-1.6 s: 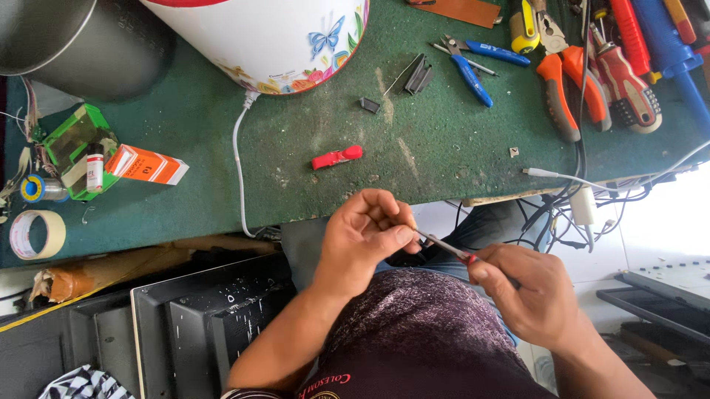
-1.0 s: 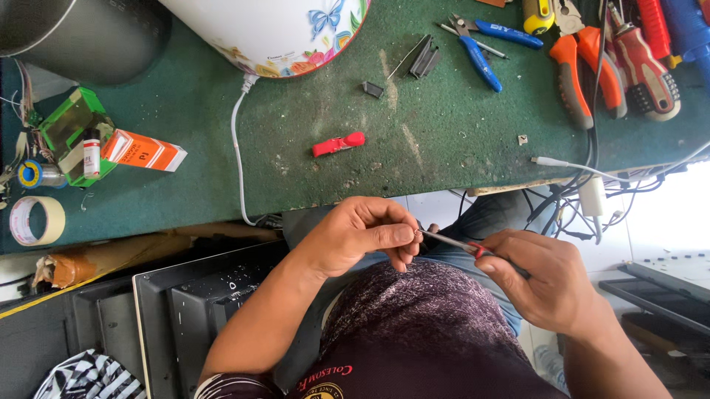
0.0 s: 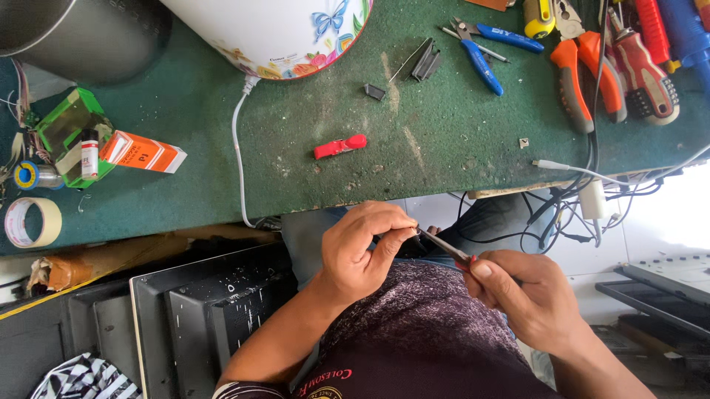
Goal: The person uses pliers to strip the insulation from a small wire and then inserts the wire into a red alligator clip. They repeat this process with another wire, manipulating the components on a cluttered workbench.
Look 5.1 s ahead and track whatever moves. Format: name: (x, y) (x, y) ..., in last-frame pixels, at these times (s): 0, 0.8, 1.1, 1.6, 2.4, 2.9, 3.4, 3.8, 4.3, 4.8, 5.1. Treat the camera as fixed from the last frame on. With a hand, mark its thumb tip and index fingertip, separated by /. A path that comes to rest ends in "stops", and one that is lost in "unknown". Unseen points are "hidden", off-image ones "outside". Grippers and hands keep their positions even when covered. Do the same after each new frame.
red-handled needle-nose pliers: (469, 260) (473, 255) (474, 256) (476, 254) (462, 247) (458, 250) (463, 245) (465, 245) (467, 253) (465, 255) (459, 254)
tiny metal component: (418, 229) (422, 227) (422, 227) (421, 225) (434, 231) (434, 232) (435, 229) (435, 229) (436, 233) stops
left hand: (409, 231)/(408, 223) (410, 230)/(415, 224) (410, 233)/(413, 224) (413, 233)/(415, 222) (423, 234)/(425, 227) (425, 231)/(422, 226) (427, 230)/(424, 225) (425, 228)/(422, 226) (430, 233)/(427, 233) (426, 244)/(423, 234) (422, 240)/(421, 229)
right hand: (479, 263)/(476, 301) (481, 268)/(478, 269) (482, 269)/(481, 270) (478, 270)/(486, 266) (472, 249)/(460, 280) (471, 252)/(486, 288) (471, 247)/(460, 280) (474, 252)/(474, 277) (474, 252)/(484, 297) (473, 255)/(480, 296) (470, 254)/(439, 270)

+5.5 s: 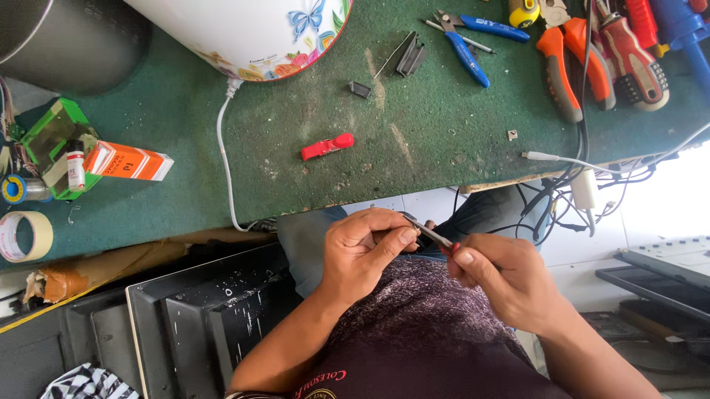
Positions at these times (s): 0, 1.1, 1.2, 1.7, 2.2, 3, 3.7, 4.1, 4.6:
red-handled needle-nose pliers: (453, 246) (480, 244) (483, 241) (485, 239) (482, 235) (477, 228) (487, 233) (484, 239) (488, 246)
tiny metal component: (417, 231) (411, 239) (411, 239) (408, 243) (411, 223) (408, 222) (416, 238) (420, 248) (423, 258)
left hand: (409, 236)/(408, 229) (404, 242)/(404, 242) (403, 242)/(405, 242) (400, 244)/(404, 245) (402, 231)/(408, 215) (400, 218)/(404, 226) (409, 233)/(416, 235) (417, 240)/(421, 243) (420, 248)/(424, 254)
right hand: (462, 252)/(458, 283) (480, 264)/(490, 254) (482, 260)/(493, 252) (473, 257)/(496, 246) (468, 247)/(505, 249) (464, 243)/(491, 231) (474, 246)/(509, 236) (471, 251)/(500, 233) (478, 261)/(513, 246)

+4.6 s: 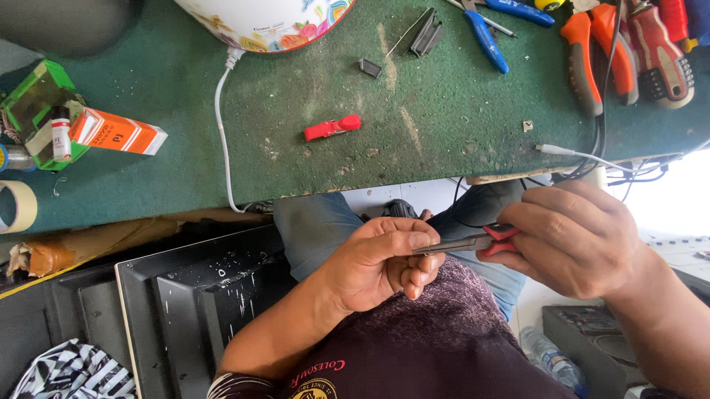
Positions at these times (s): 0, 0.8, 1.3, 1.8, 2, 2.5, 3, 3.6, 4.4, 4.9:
red-handled needle-nose pliers: (497, 241) (502, 223) (485, 231) (480, 233) (479, 235) (468, 236) (458, 234) (465, 233) (506, 157) (499, 128)
tiny metal component: (428, 249) (422, 220) (425, 225) (426, 225) (424, 222) (424, 208) (425, 207) (425, 210) (400, 205) hidden
left hand: (426, 239)/(429, 245) (413, 220)/(423, 216) (417, 222)/(425, 221) (419, 224)/(431, 224) (421, 224)/(429, 220) (417, 217)/(417, 205) (415, 211)/(411, 207) (419, 209)/(418, 205) (395, 212)/(398, 203) (398, 213)/(407, 215)
right hand: (486, 255)/(523, 242) (492, 247)/(501, 231) (480, 253)/(490, 242) (484, 253)/(488, 249) (481, 255)/(482, 248) (470, 249)/(478, 266) (463, 244)/(464, 267) (466, 246)/(467, 258) (510, 173)/(517, 178) (468, 398)/(432, 379)

